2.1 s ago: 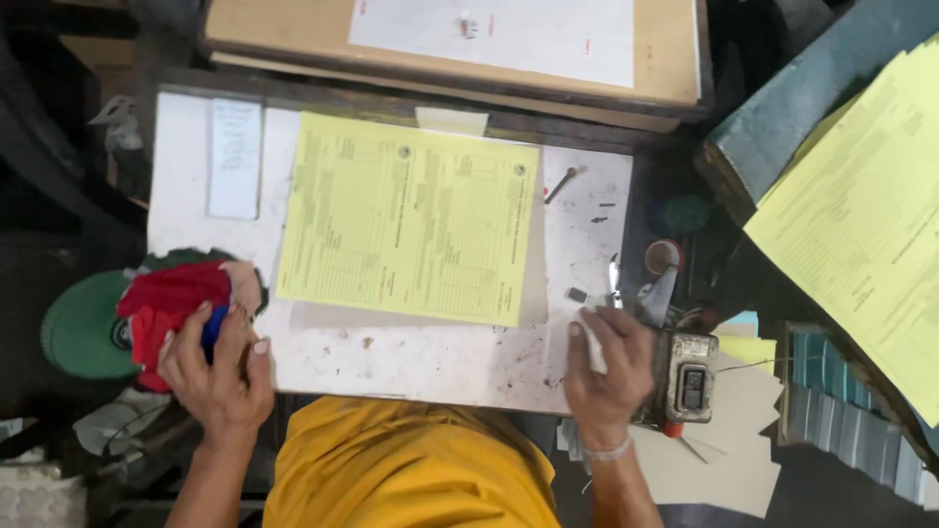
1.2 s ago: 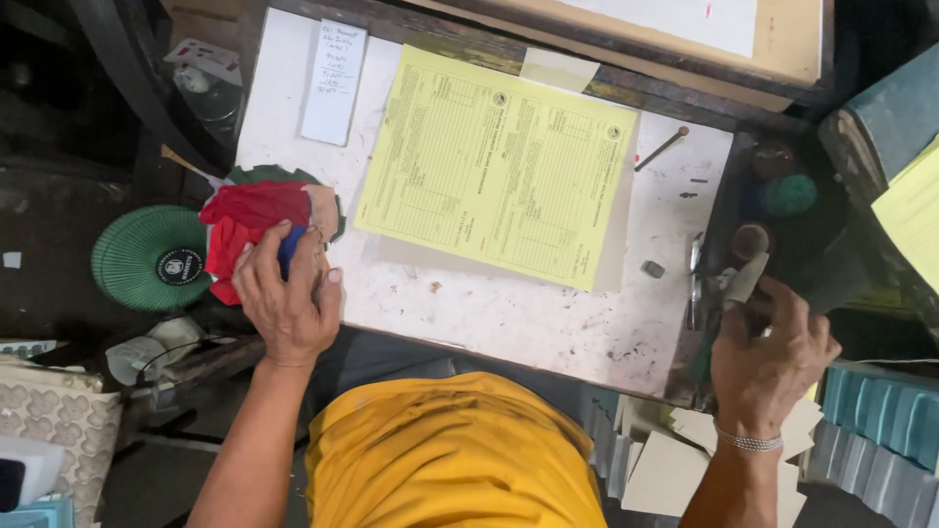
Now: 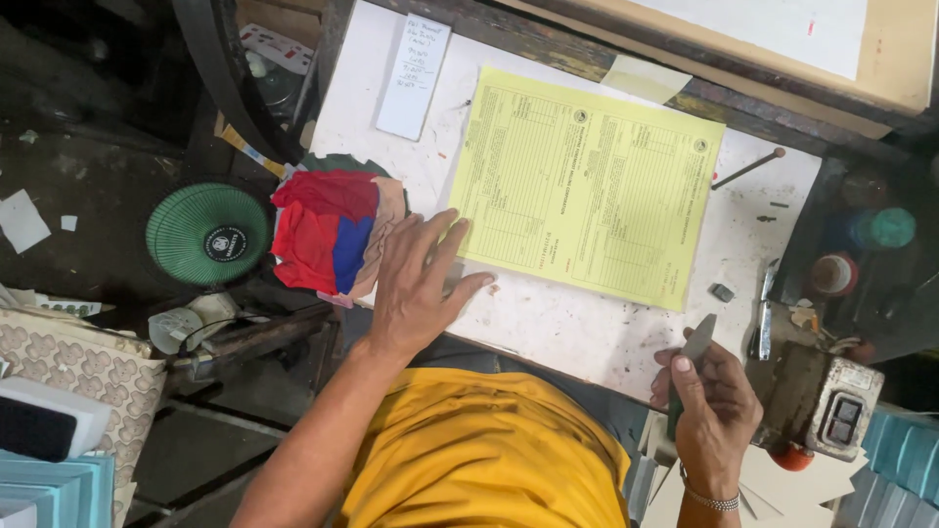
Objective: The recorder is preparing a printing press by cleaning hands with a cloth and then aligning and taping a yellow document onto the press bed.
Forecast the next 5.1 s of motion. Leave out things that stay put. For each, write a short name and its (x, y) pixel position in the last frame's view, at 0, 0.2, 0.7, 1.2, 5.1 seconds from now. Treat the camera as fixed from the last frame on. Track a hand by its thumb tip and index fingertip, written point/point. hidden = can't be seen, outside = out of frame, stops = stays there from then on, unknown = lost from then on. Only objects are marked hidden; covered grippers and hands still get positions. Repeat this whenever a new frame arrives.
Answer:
knife with green handle: (687, 367) (686, 368) (682, 374) (683, 375) (534, 314)
yellow printed form: (585, 188) (588, 188) (587, 187) (570, 156) (570, 156)
left hand: (488, 280)/(461, 221) (483, 270)/(460, 221) (478, 262)/(454, 214) (332, 272)/(314, 252) unknown
right hand: (681, 356)/(687, 341) (680, 357)/(684, 341) (676, 364)/(682, 344) (674, 367)/(680, 345) (512, 312)/(519, 299)

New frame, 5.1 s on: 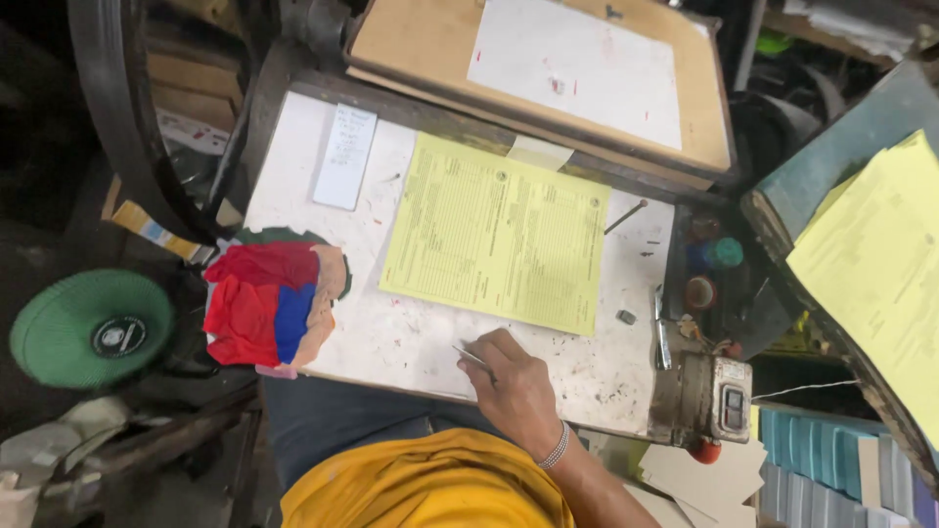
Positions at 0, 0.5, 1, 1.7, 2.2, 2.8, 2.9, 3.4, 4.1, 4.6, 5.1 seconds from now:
knife with green handle: (481, 364) (552, 376) (646, 372) (584, 365) (585, 360) (545, 370) (544, 367) (543, 369) (498, 365) (463, 339) (458, 337)
long thin blue and white strip: hidden hidden (85, 411) (448, 405) (433, 406) (317, 447) (272, 471) (321, 394) (295, 420) (302, 416) (300, 412)
right hand: (464, 363)/(469, 351) (524, 373)/(536, 372) (616, 354)/(632, 333) (551, 341)/(537, 343) (553, 341)/(549, 348) (514, 353)/(507, 357) (522, 358)/(519, 352) (535, 374)/(536, 370) (498, 374)/(501, 357) (468, 363)/(467, 343) (464, 369)/(469, 358)

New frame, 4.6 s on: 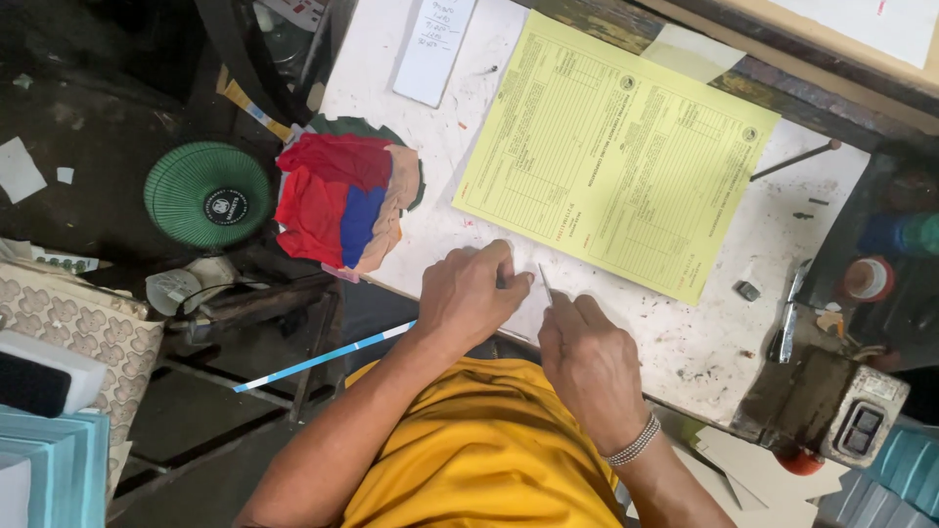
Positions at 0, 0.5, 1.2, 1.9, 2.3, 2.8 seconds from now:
long thin blue and white strip: (374, 340) (373, 337) (395, 327) (375, 335) (391, 327) (379, 334)
right hand: (550, 317)/(552, 294) (544, 322)/(552, 310) (552, 328)/(555, 317) (547, 327)/(554, 297) (551, 329)/(553, 316) (553, 326)/(558, 319)

